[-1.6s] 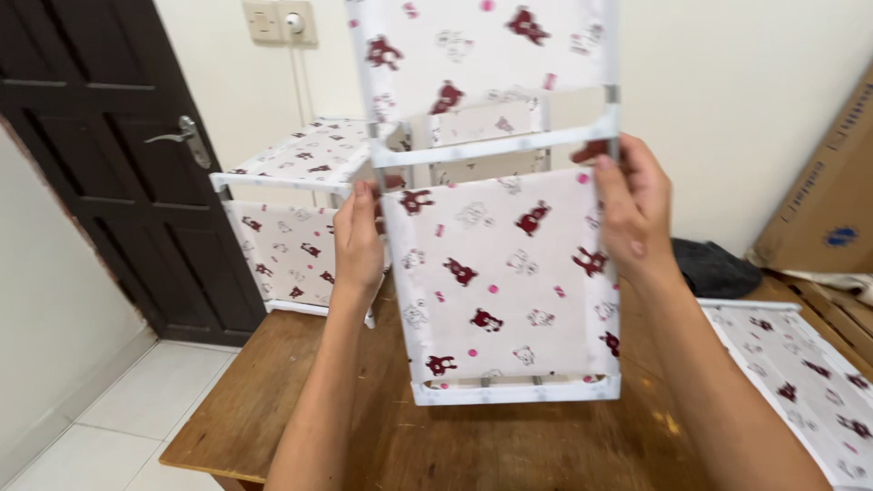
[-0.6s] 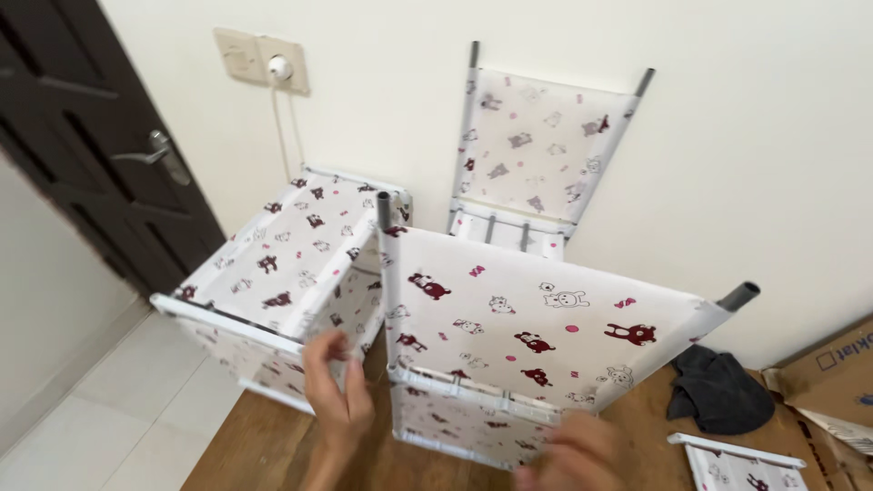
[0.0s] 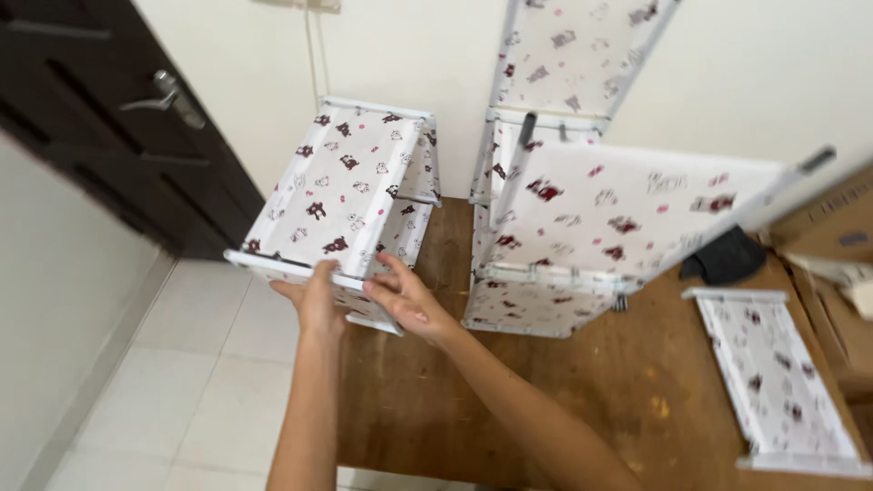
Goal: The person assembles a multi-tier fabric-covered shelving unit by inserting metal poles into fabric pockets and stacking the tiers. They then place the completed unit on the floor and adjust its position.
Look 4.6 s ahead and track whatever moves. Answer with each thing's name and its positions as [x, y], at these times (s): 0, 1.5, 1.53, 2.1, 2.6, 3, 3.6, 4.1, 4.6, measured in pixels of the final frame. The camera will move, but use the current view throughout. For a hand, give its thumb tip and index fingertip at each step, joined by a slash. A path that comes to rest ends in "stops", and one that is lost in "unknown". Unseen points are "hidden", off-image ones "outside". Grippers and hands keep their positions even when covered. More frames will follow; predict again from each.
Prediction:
tall bear-print shelf section with open pole ends: [573, 205] [573, 205] [573, 205] [573, 205] [573, 205] [573, 205] [573, 205] [541, 225] [530, 241]
box-shaped bear-print shelf section: [341, 211] [236, 247] [243, 248] [281, 272] [305, 264] stops
left hand: [332, 262]/[267, 278] [109, 248]/[116, 239] [120, 249]/[126, 239] [217, 262]/[220, 257] [236, 278]/[232, 262] [254, 298]/[269, 285] [408, 259]/[418, 214] [507, 328]/[527, 298] [439, 96]/[446, 92]
right hand: [369, 288]/[379, 256] [277, 242]/[285, 233] [280, 242]/[288, 234] [312, 271]/[317, 268] [307, 289]/[322, 277] [300, 282]/[308, 278] [481, 321]/[476, 313] [515, 343]/[500, 326] [507, 344]/[492, 351]

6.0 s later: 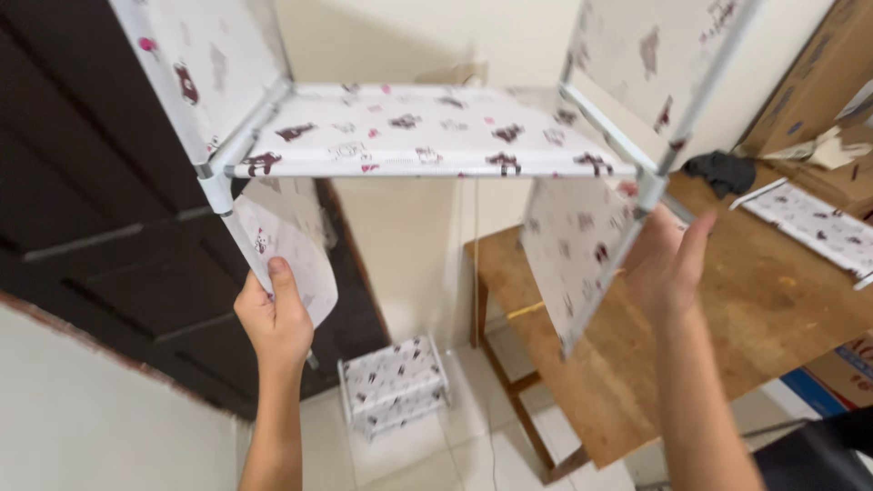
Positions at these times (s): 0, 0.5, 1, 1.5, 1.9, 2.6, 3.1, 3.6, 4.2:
tall bear-print shelf section with open pole ends: [430, 136] [379, 207] [380, 279] [395, 302] [400, 300] [401, 300] [396, 293] [377, 297] [350, 296]
left hand: [283, 260]/[299, 271] [271, 327]/[266, 314] [326, 374]/[319, 371] [345, 389]/[337, 379] [344, 388]/[337, 379] [349, 389]/[340, 387] [349, 391]/[343, 400] [433, 396]/[424, 399] [449, 390]/[443, 395]
right hand: [685, 215]/[621, 195] [474, 299]/[476, 285] [453, 350]/[455, 347] [454, 365]/[455, 362] [453, 364]/[454, 360] [453, 365]/[456, 363] [454, 363]/[456, 362] [451, 366]/[452, 360] [450, 381]/[454, 379]

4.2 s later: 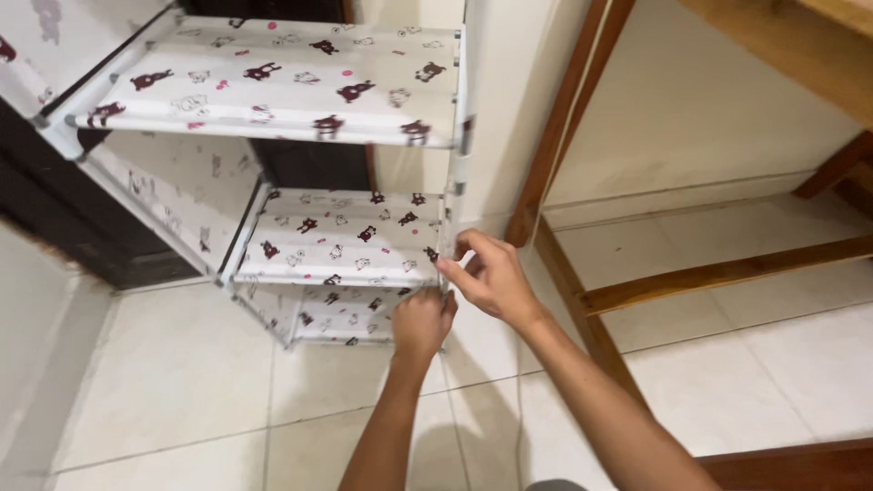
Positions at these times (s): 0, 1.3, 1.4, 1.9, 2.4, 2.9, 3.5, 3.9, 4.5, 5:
tall bear-print shelf section with open pole ends: [273, 89] [178, 163] [191, 166] [211, 162] [324, 99] [330, 74] [322, 80] [324, 80] [322, 78] [330, 83]
box-shaped bear-print shelf section: [341, 266] [291, 313] [304, 322] [308, 314] [353, 285] [361, 271] [358, 277] [360, 272] [357, 270] [357, 255]
left hand: [449, 293]/[436, 303] [157, 380]/[149, 377] [142, 396]/[152, 379] [223, 385]/[214, 358] [218, 331]/[232, 325] [264, 322]/[248, 299] [260, 326]/[246, 301] [259, 317]/[245, 294] [251, 304]/[253, 297] [253, 315]/[221, 304]
right hand: [452, 253]/[462, 251] [361, 345]/[351, 330] [377, 286]/[371, 277] [413, 223]/[409, 218] [466, 243]/[467, 234] [470, 257]/[477, 243] [469, 250]/[471, 246] [467, 258]/[472, 250] [466, 255]/[473, 255] [463, 262]/[476, 262]

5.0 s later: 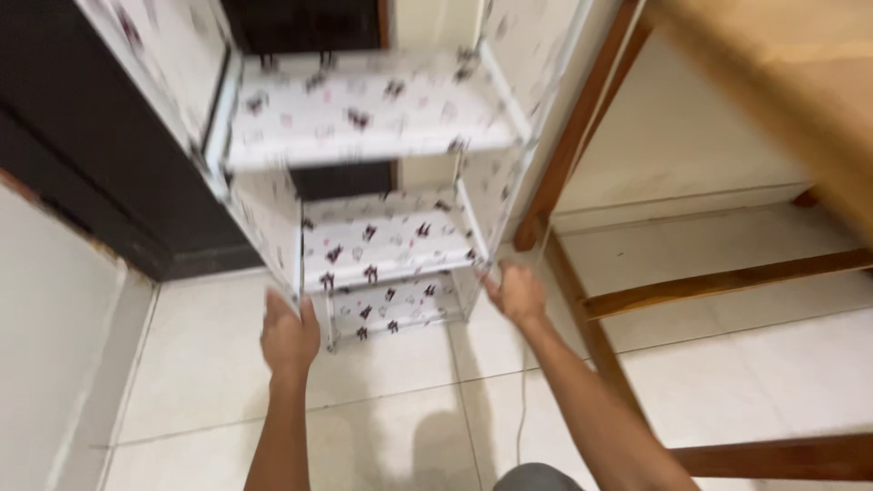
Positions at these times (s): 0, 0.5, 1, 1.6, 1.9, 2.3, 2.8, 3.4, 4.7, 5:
tall bear-print shelf section with open pole ends: [368, 112] [324, 45] stops
box-shaped bear-print shelf section: [393, 266] [732, 135] stops
left hand: [306, 318]/[278, 308] [321, 322]/[312, 323] outside outside outside outside outside outside outside outside
right hand: [487, 275]/[499, 275] [553, 197]/[559, 202] unknown

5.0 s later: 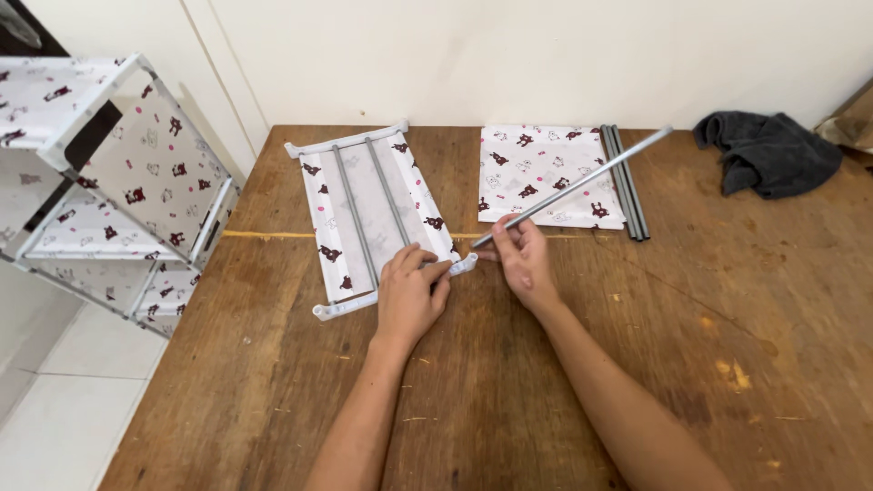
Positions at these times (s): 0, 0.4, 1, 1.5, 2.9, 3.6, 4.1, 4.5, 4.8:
flat fabric shelf tier with white end brackets: [375, 215] [368, 211] [374, 214] [387, 215] [350, 197] [359, 204] [370, 212] [370, 212] [381, 215]
gray metal pole: [570, 188] [551, 156] [496, 163] stops
gray metal pole: hidden hidden hidden hidden [343, 202] [237, 218] [274, 246] stops
bear-print fabric side panel: [546, 175] [546, 175] [546, 175] [546, 175] [546, 175] [546, 175] [546, 175] [548, 170] [628, 180]
left hand: [444, 274]/[446, 262] [443, 274]/[448, 259] [443, 275]/[449, 260] [444, 274]/[442, 259] [322, 260]/[311, 254] [322, 267]/[316, 257] [227, 292]/[171, 263] [490, 309]/[484, 280] [474, 291]/[467, 278]
right hand: [497, 221]/[493, 223] [481, 233]/[483, 233] [509, 225]/[513, 223] [643, 217]/[654, 220] [327, 264]/[327, 263] [297, 289]/[302, 282] [483, 235]/[484, 230] [578, 200]/[577, 195] [642, 167]/[654, 163]

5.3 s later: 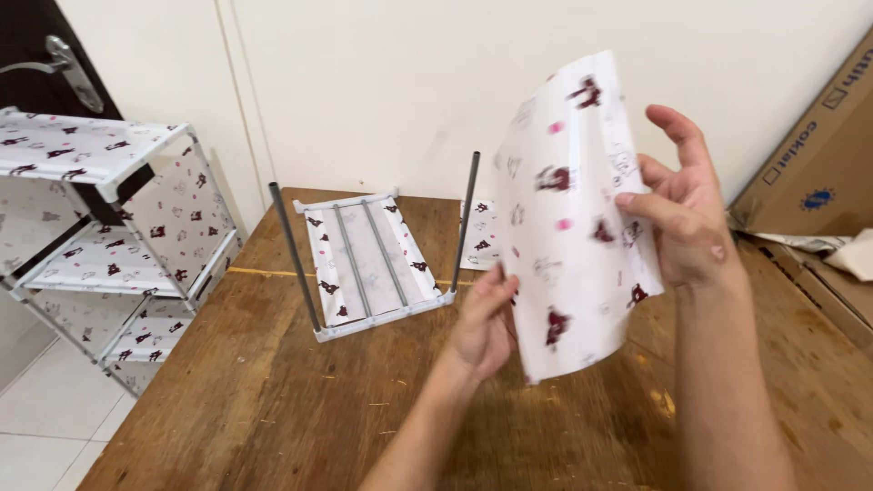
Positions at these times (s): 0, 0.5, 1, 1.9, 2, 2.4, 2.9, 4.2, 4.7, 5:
gray metal pole: [296, 258] [296, 258] [296, 258] [296, 258] [296, 258] [296, 258] [282, 253] [297, 291] stops
bear-print fabric side panel: [573, 218] [407, 60] [374, 81] [366, 75] [361, 75] [382, 71] [389, 58] [364, 78] [375, 123] [394, 216]
left hand: [511, 276]/[532, 257] [336, 41]/[315, 22] [320, 40]/[306, 32] [301, 58]/[291, 48] [290, 54]/[283, 47] [259, 42]/[263, 48] [245, 31]/[262, 47] [262, 137]/[247, 138] [295, 240]/[300, 243] [317, 302]/[313, 303]
right hand: [621, 197]/[648, 108] [502, 56]/[498, 61] [463, 69]/[455, 80] [470, 60]/[461, 73] [470, 61]/[463, 77] [429, 124]/[447, 108] [274, 230]/[274, 222] [438, 176]/[438, 172] [476, 195]/[466, 200] [467, 259]/[463, 260]

